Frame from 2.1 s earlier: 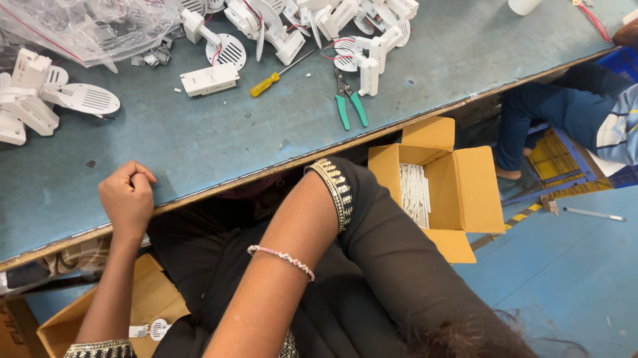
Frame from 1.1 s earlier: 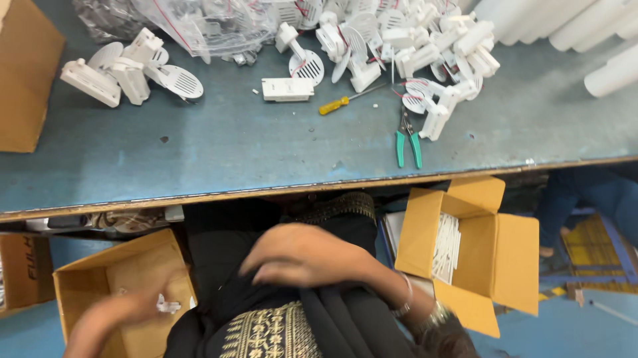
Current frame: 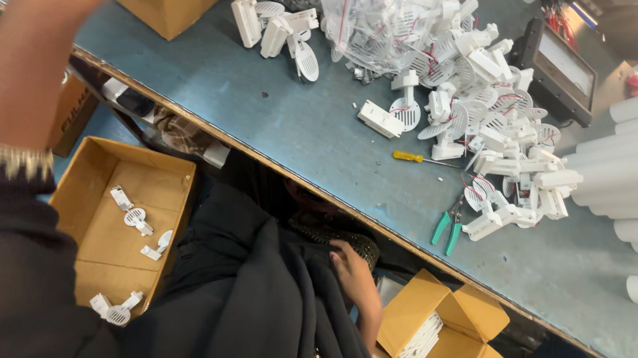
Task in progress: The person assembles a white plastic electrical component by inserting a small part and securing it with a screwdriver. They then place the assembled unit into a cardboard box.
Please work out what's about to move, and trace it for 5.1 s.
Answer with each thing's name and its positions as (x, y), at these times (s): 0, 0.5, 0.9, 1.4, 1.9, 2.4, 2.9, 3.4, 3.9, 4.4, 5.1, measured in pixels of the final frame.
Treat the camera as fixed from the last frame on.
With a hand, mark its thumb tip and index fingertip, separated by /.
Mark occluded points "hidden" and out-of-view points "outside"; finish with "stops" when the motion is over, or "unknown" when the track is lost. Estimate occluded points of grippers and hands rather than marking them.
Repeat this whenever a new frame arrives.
white rectangular driver box: (381, 119) (381, 119) (383, 101) (390, 157) (386, 172) (399, 178) stops
white fixture with slotted disc: (301, 42) (301, 42) (301, 42) (317, 46) (340, 101) (344, 122) (352, 121) (352, 127) (354, 126) (358, 125) (353, 130)
right hand: (333, 257)/(331, 244) (336, 231)/(333, 227) (378, 113)/(393, 85) (386, 164)/(402, 148) (392, 182)/(391, 173) (361, 151)/(365, 148) (358, 158)/(358, 158) (360, 163)/(364, 167) (360, 161)/(356, 158) (360, 159)/(360, 162) (377, 159)/(371, 162)

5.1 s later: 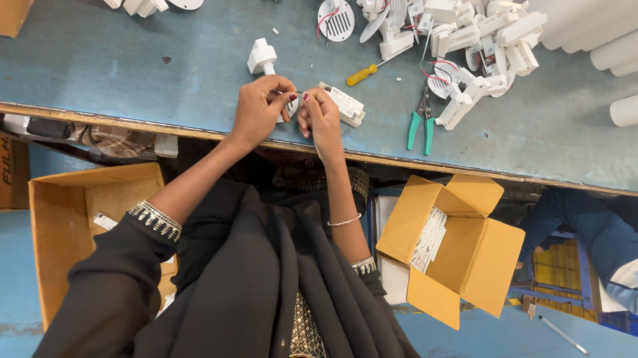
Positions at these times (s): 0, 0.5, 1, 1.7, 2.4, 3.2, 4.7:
white rectangular driver box: (343, 104) (343, 104) (343, 104) (343, 104) (343, 104) (318, 118) (316, 113)
yellow-handled screwdriver: (377, 66) (377, 66) (377, 66) (377, 66) (377, 66) (377, 66) (356, 133)
white fixture with slotted disc: (270, 74) (273, 76) (274, 72) (285, 74) (279, 72) (268, 68) (279, 55)
left hand: (294, 94)/(292, 94) (296, 91)/(297, 94) (299, 90)/(298, 87) (314, 91)/(312, 86) (305, 88)/(306, 85) (289, 99)/(290, 89) (286, 98)/(292, 92)
right hand: (307, 97)/(303, 103) (303, 93)/(304, 91) (309, 90)/(308, 86) (315, 92)/(317, 90) (313, 93)/(310, 93) (332, 120)/(330, 96) (315, 124)/(326, 98)

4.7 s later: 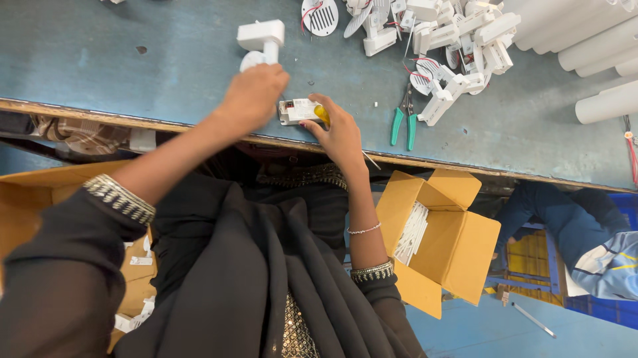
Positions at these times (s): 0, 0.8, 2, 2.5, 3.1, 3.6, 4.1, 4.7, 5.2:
white rectangular driver box: (302, 111) (320, 101) (320, 101) (320, 101) (313, 95) (327, 101) (327, 101) (327, 101) (316, 96)
yellow-handled screwdriver: (341, 132) (295, 139) (316, 99) (304, 126) (328, 119) (298, 123) (291, 110) (294, 121) (336, 122)
white fixture with slotted disc: (264, 49) (250, 54) (243, 68) (248, 68) (246, 54) (250, 59) (248, 57) (249, 59) (249, 45)
left hand: (271, 94)/(277, 88) (263, 81)/(265, 78) (278, 87)/(277, 81) (281, 90)/(279, 84) (272, 86)/(273, 83) (270, 79)/(272, 79) (273, 80)/(270, 77) (276, 88)/(277, 79) (258, 73)/(261, 70)
right hand: (301, 122)/(312, 96) (275, 109)/(269, 109) (297, 80)/(298, 68) (288, 94)/(287, 87) (317, 82)/(311, 81) (278, 87)/(276, 81) (277, 82)/(277, 81) (285, 84)/(282, 85) (332, 79)/(328, 79)

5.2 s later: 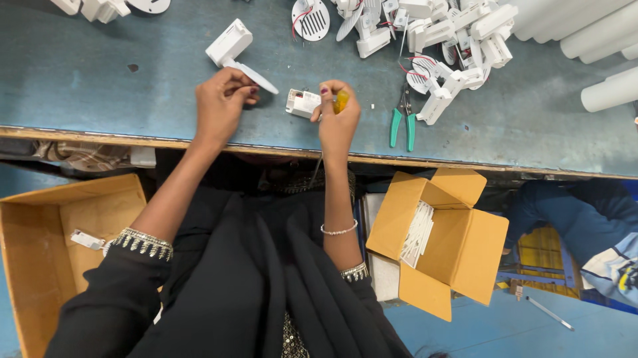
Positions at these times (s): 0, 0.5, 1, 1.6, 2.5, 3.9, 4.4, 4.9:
white rectangular driver box: (308, 104) (319, 109) (319, 109) (319, 109) (309, 102) (280, 121) (269, 131) (278, 131)
yellow-handled screwdriver: (331, 127) (294, 129) (295, 124) (298, 128) (329, 126) (322, 133) (310, 143) (328, 121)
white fixture with slotted disc: (236, 60) (241, 68) (242, 71) (243, 73) (243, 67) (225, 81) stops
left hand: (248, 87)/(250, 83) (262, 97)/(264, 94) (267, 99)/(263, 94) (273, 106)/(268, 98) (264, 99)/(262, 93) (249, 119)/(247, 113) stops
right hand: (322, 87)/(318, 87) (275, 97)/(270, 98) (278, 93)/(277, 100) (282, 95)/(281, 102) (322, 106)/(325, 91) (299, 127)/(288, 103) (274, 128)/(275, 116) (329, 82)/(319, 105)

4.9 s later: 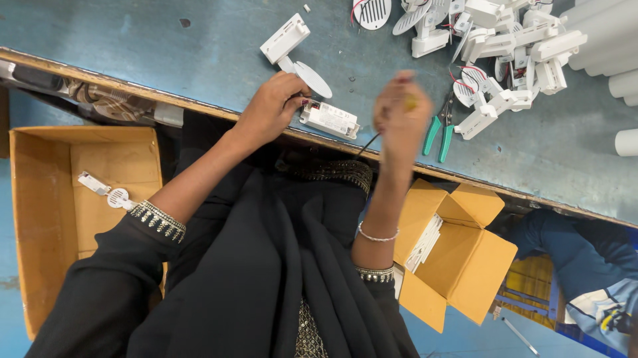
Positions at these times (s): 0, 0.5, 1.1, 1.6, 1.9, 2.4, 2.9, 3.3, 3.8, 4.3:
yellow-handled screwdriver: (391, 122) (389, 101) (385, 101) (378, 96) (384, 99) (378, 98) (380, 96) (380, 98) (359, 121) (345, 118)
left hand: (304, 102)/(303, 96) (303, 101)/(306, 95) (304, 100)/(304, 96) (303, 102)/(307, 98) (304, 102)/(308, 96) (303, 104)/(310, 98) (313, 106)/(317, 99) (311, 98)/(314, 95) (315, 95)/(316, 91) (313, 95)/(313, 85)
right hand: (406, 83)/(385, 103) (471, 78)/(417, 103) (463, 73)/(414, 101) (444, 56)/(407, 95) (453, 63)/(416, 96) (436, 59)/(402, 96) (435, 58)/(404, 95) (432, 60)/(403, 95) (335, 103)/(337, 97) (323, 96)/(327, 97)

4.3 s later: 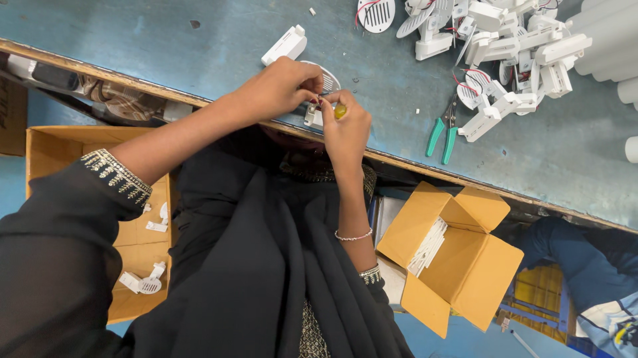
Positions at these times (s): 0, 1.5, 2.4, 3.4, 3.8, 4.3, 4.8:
yellow-handled screwdriver: (344, 120) (386, 114) (376, 107) (377, 105) (377, 102) (392, 108) (359, 135)
white fixture with slotted disc: (295, 60) (288, 65) (287, 64) (292, 59) (284, 66) (278, 64) (276, 62)
left hand: (313, 98)/(313, 87) (312, 108)/(311, 100) (310, 106)/(311, 99) (297, 102)/(300, 95) (302, 109)/(305, 100) (290, 104)/(299, 90) (294, 94)/(291, 89)
right hand: (323, 99)/(327, 100) (437, 87)/(408, 117) (417, 71)/(397, 107) (419, 70)/(400, 103) (418, 63)/(400, 99) (436, 76)/(409, 99) (317, 134)/(321, 103)

